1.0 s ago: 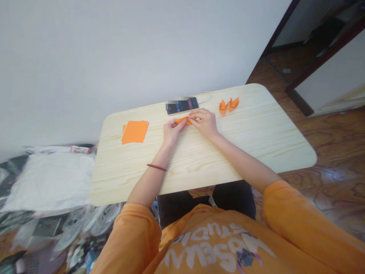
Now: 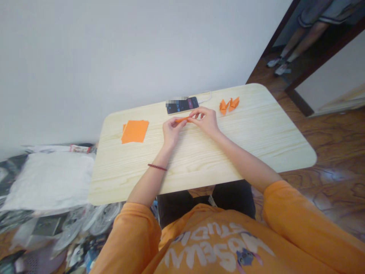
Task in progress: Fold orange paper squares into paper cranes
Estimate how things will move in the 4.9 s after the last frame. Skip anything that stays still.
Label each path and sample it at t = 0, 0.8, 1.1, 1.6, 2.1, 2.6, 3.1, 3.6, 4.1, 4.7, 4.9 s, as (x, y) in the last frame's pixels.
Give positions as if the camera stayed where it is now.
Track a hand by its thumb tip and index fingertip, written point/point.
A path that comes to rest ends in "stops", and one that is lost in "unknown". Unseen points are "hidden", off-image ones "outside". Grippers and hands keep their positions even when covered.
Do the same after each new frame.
right hand: (188, 118)/(190, 118) (189, 119)/(188, 120) (188, 121)/(188, 122) (186, 120)/(187, 119) (187, 118)/(190, 117) (189, 116)/(189, 116) (189, 119)/(189, 123) (188, 120)/(189, 126) (186, 122)/(186, 126) stops

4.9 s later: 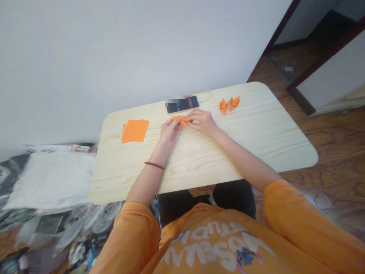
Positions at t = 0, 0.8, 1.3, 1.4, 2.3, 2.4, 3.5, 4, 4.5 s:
right hand: (185, 121)/(184, 125) (184, 119)/(188, 119) (186, 119)/(189, 122) (186, 120)/(189, 122) (185, 122)/(188, 123) (186, 122)/(188, 123) (185, 120)/(187, 115) stops

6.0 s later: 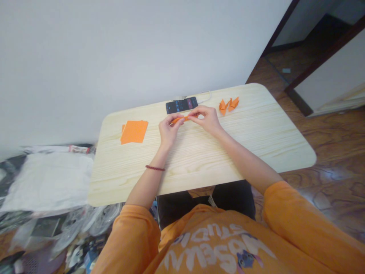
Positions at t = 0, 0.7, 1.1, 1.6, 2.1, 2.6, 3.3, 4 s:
partly folded orange paper crane: (184, 119) (184, 119) (185, 121) (187, 122) stops
left hand: (184, 119)/(182, 117) (186, 119)/(183, 118) (187, 121)/(185, 121) (188, 122)/(182, 123) stops
right hand: (187, 117)/(188, 117) (187, 118)/(188, 119) (187, 120)/(188, 121) (188, 121)/(188, 121) (187, 124)/(189, 124) (187, 124)/(190, 124) (189, 123)/(190, 124) (188, 122)/(190, 120)

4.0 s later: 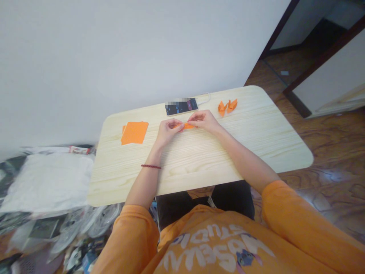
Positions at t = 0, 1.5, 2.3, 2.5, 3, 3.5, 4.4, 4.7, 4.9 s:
partly folded orange paper crane: (187, 126) (183, 122) (184, 119) stops
left hand: (186, 125)/(183, 126) (186, 123)/(185, 120) (187, 122)/(182, 116) (187, 122)/(182, 115) (188, 122)/(184, 118) stops

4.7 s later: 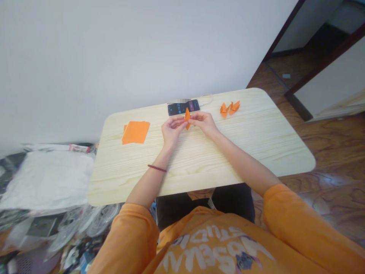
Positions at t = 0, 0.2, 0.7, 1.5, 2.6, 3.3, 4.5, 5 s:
left hand: (189, 122)/(183, 118) (189, 122)/(185, 120) (188, 121)/(185, 118) (189, 122)/(185, 121) (189, 122)/(184, 118) (190, 122)/(188, 121) (193, 126)/(189, 126) (192, 124)/(189, 126)

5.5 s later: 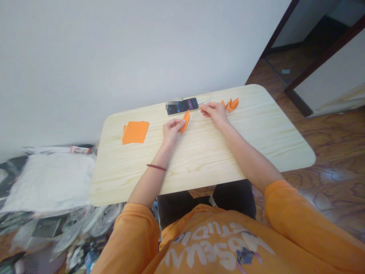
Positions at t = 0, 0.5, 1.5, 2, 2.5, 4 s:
left hand: (187, 121)/(184, 123) (186, 121)/(184, 117) (184, 121)/(183, 117) (182, 120)/(181, 115) (186, 121)/(183, 115) (183, 118)/(181, 118)
right hand: (197, 105)/(199, 110) (188, 121)/(185, 121) (186, 124)/(182, 125) (186, 124)/(182, 122) (186, 117)/(188, 119) (183, 123)/(186, 118)

